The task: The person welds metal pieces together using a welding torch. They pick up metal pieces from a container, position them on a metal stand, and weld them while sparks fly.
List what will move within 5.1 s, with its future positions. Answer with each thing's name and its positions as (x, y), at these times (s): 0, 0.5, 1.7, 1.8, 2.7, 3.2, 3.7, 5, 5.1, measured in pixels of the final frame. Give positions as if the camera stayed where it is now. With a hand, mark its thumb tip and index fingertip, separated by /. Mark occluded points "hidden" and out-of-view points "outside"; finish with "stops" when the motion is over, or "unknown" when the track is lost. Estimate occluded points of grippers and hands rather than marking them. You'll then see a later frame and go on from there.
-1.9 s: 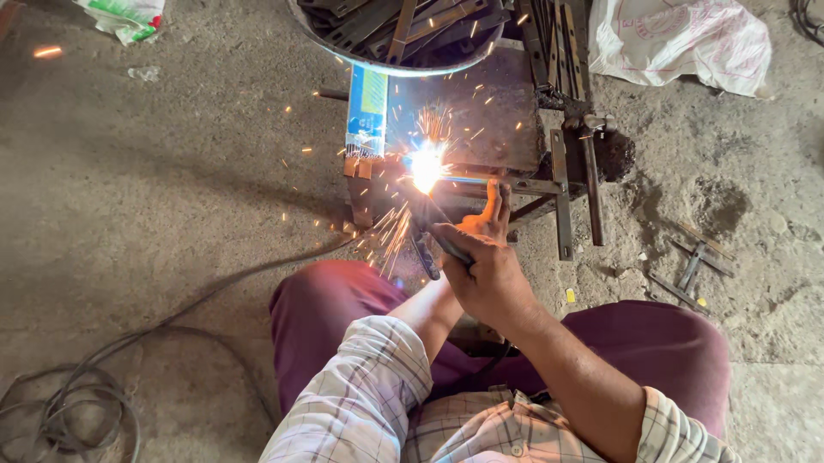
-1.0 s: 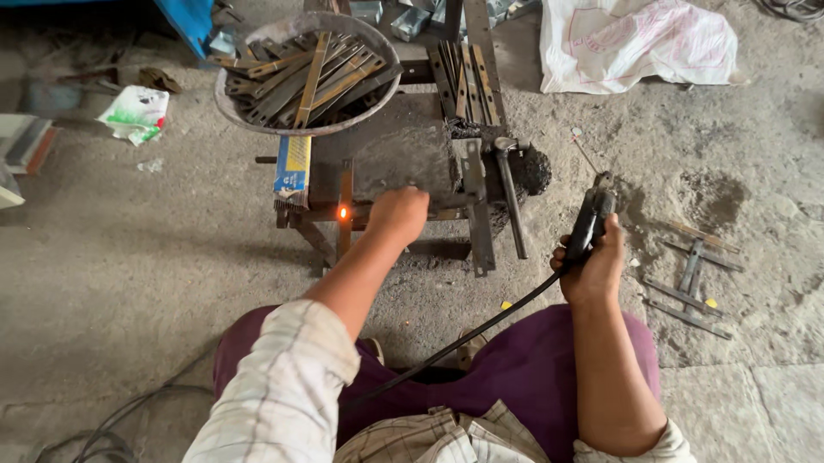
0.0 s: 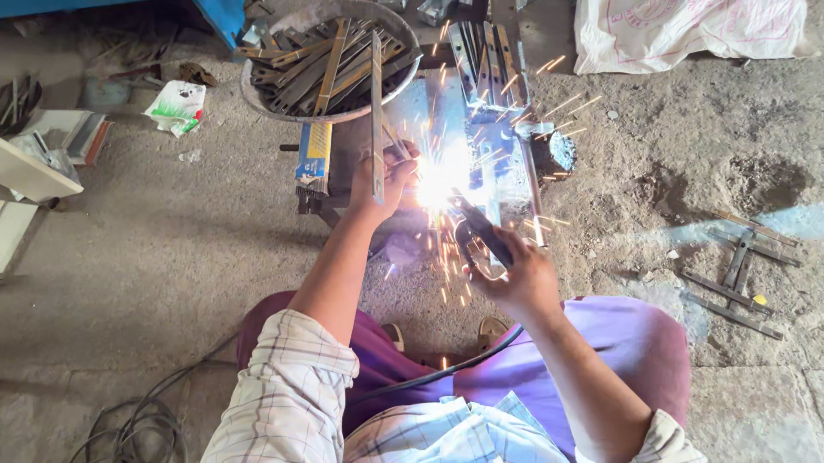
black welding torch (electrode holder): (480, 231) (477, 236) (547, 206) (541, 193) (477, 227) (478, 224) (479, 226) (727, 392) (733, 393)
H-shaped welded metal bracket: (402, 152) (401, 151) (417, 136) (365, 147) (399, 147) (418, 151) (419, 150) (731, 207) outside
left hand: (413, 165)/(413, 154) (415, 164)/(413, 159) (407, 153)/(413, 141) (389, 158)/(419, 150) (416, 172)/(413, 173) (426, 169)/(420, 163) (431, 170)/(424, 167) (735, 217)/(762, 207) outside
right hand: (471, 271)/(496, 230) (465, 275)/(493, 235) (543, 219)/(551, 208) (534, 222)/(550, 209) (462, 263)/(493, 223) (465, 261)/(492, 223) (465, 261)/(493, 223) (729, 399)/(671, 382) (736, 400)/(677, 383)

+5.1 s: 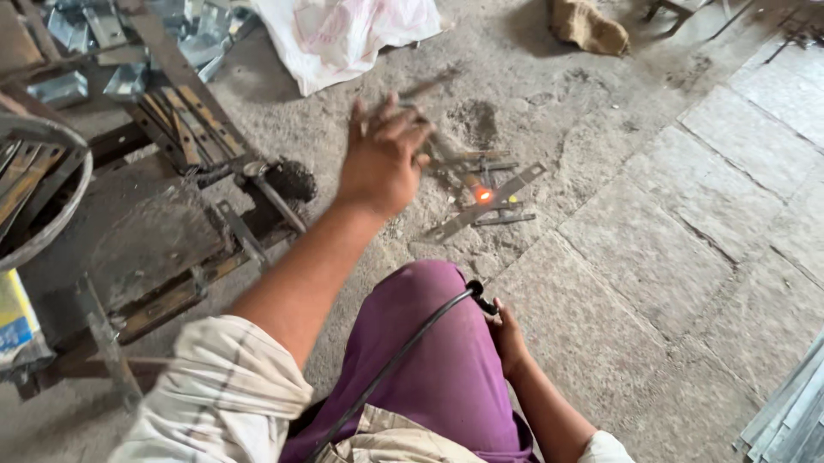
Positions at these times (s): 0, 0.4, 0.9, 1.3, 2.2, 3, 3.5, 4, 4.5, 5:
H-shaped welded metal bracket: (447, 152) (473, 191) stops
rusty yellow flat metal strip: outside outside outside outside outside (193, 258) (240, 232) (238, 241) (237, 245) (255, 241)
grey flat metal strip: hidden hidden hidden hidden outside (139, 314) (72, 359) (79, 356) (82, 356) (81, 366)
left hand: (423, 157)/(429, 131) (341, 293)/(337, 278) (266, 349)/(264, 337) (254, 351)/(257, 336) (228, 354)/(243, 341) (165, 358)/(149, 333) (109, 388)/(77, 371) (116, 386)/(83, 375) (118, 385)/(84, 373) (71, 381)/(36, 387)
right hand: (496, 299)/(463, 312) (535, 282)/(532, 310) (371, 209)/(376, 218) (20, 322)/(55, 305) outside (251, 303)/(240, 304) (271, 289)/(257, 275) (271, 294)/(257, 280) (270, 295)/(257, 280) (275, 273)/(271, 257)

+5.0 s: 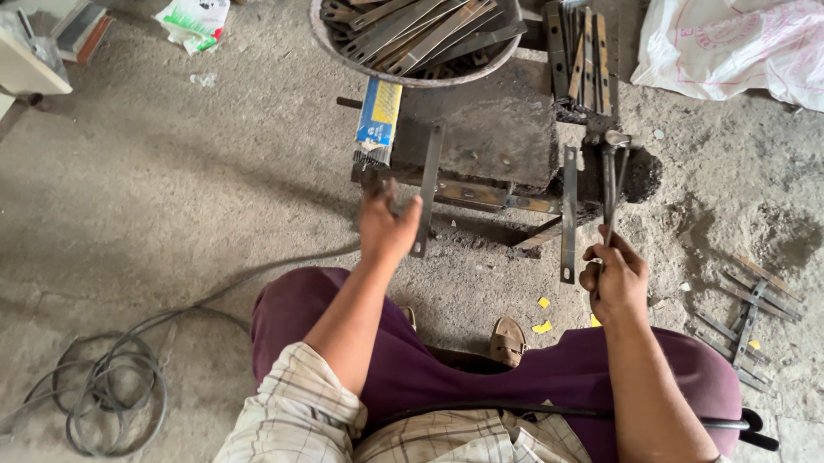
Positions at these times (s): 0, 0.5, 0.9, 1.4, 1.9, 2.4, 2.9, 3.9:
rusty yellow flat metal strip: (614, 212) (595, 198) (571, 197) (572, 203) (580, 217) (573, 213) (573, 214) (589, 229)
left hand: (415, 198)/(390, 181) (397, 191)/(382, 178) (400, 195)/(390, 182) (400, 200)/(391, 187) (385, 194)/(375, 184) (388, 193)/(379, 182) (427, 165)/(420, 150) (591, 134)/(586, 139)
right hand: (599, 248)/(599, 230) (577, 242)/(590, 224) (557, 237)/(576, 219) (555, 240)/(573, 223) (557, 275)/(581, 278) (549, 273)/(567, 289) (557, 267)/(583, 269) (578, 269)/(584, 260)

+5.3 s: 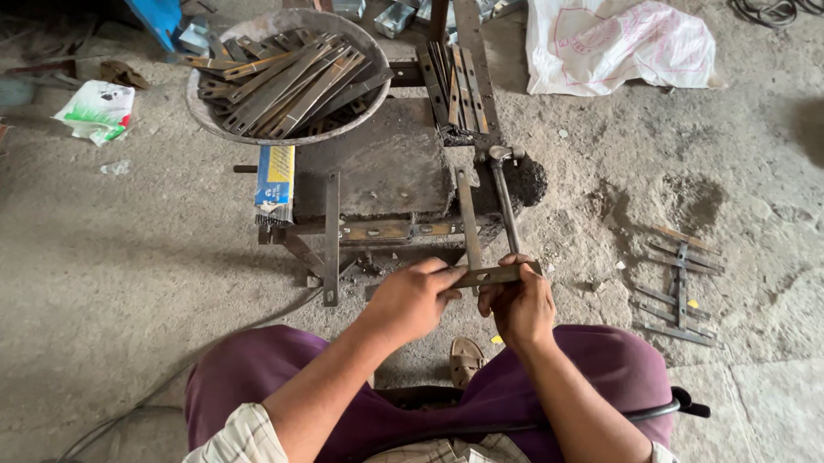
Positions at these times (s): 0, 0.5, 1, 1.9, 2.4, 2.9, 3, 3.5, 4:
slotted metal crossbar: (487, 275) (404, 225) stops
left hand: (447, 297)/(465, 273) (403, 235)/(411, 217) (404, 238)/(411, 224) (411, 238)/(418, 223) (395, 240)/(401, 206) (358, 237)/(367, 196) stops
right hand: (530, 264)/(505, 262) (564, 245)/(545, 240) (551, 241)/(534, 238) (538, 241)/(527, 239) (493, 240)/(497, 227) (468, 232)/(451, 197) stops

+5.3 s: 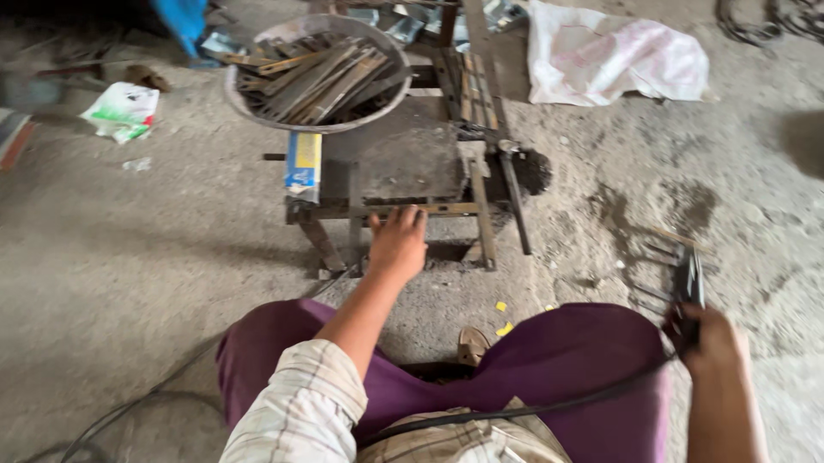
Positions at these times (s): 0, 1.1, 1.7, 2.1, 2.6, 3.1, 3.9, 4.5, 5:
black welding torch (electrode holder): (689, 298) (524, 243) (522, 241) (522, 243) (520, 244) (520, 248) (366, 245) (347, 238) (356, 240)
slotted metal crossbar: (417, 210) (419, 210) (418, 211) (419, 209) (419, 209) (421, 207) (439, 207) (423, 203) (421, 204)
left hand: (423, 246)/(421, 212) (420, 242)/(420, 215) (419, 238)/(421, 213) (420, 240)/(419, 214) (420, 242)/(419, 212) (423, 247)/(421, 211) (420, 238)/(440, 209) (385, 257)/(405, 217) (385, 252)/(394, 213)
right hand: (698, 304)/(681, 300) (504, 262)/(529, 239) (506, 265)/(523, 242) (505, 264)/(525, 241) (500, 269)/(523, 243) (501, 270)/(528, 243) (398, 279)/(386, 260) (376, 266)/(359, 251) (379, 274)/(370, 253)

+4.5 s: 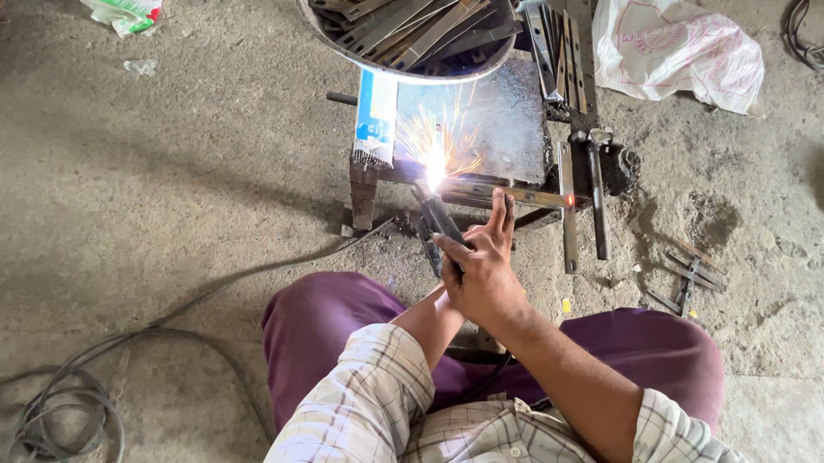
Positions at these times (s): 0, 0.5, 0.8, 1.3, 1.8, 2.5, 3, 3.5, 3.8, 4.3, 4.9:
black welding torch (electrode holder): (439, 228) (439, 228) (444, 233) (443, 231) (444, 239) (630, 234) (652, 245) (549, 235) (528, 236) (522, 246) (520, 241)
rusty yellow flat metal strip: (568, 207) (568, 207) (568, 207) (568, 207) (568, 207) (568, 207) (556, 222) (487, 101) (483, 101) (493, 92) (506, 101)
grey flat metal strip: (436, 180) (436, 180) (436, 180) (436, 180) (436, 180) (436, 180) (424, 195) (503, 210) (504, 206) (497, 210) (507, 218)
slotted metal crossbar: (501, 194) (502, 195) (504, 198) (502, 196) (498, 200) (481, 207) (476, 201) (473, 144) (474, 148) (474, 145) (484, 150)
left hand: (447, 245)/(475, 205) (451, 241)/(465, 199) (455, 234)/(502, 199) (446, 251)/(440, 240) (469, 241)/(480, 234) (494, 230)/(494, 207) (488, 201)/(485, 204) (484, 158)/(484, 148) (482, 158)/(483, 148) (483, 166)/(483, 155) (491, 168)/(493, 162)
right hand: (449, 259)/(434, 239) (446, 267)/(438, 241) (447, 263)/(439, 241) (448, 263)/(441, 241) (456, 262)/(448, 240) (645, 254)/(619, 233) (693, 248)/(641, 249) (533, 267)/(563, 235) (508, 270)/(539, 234) (502, 276)/(533, 237) (502, 278)/(529, 240)

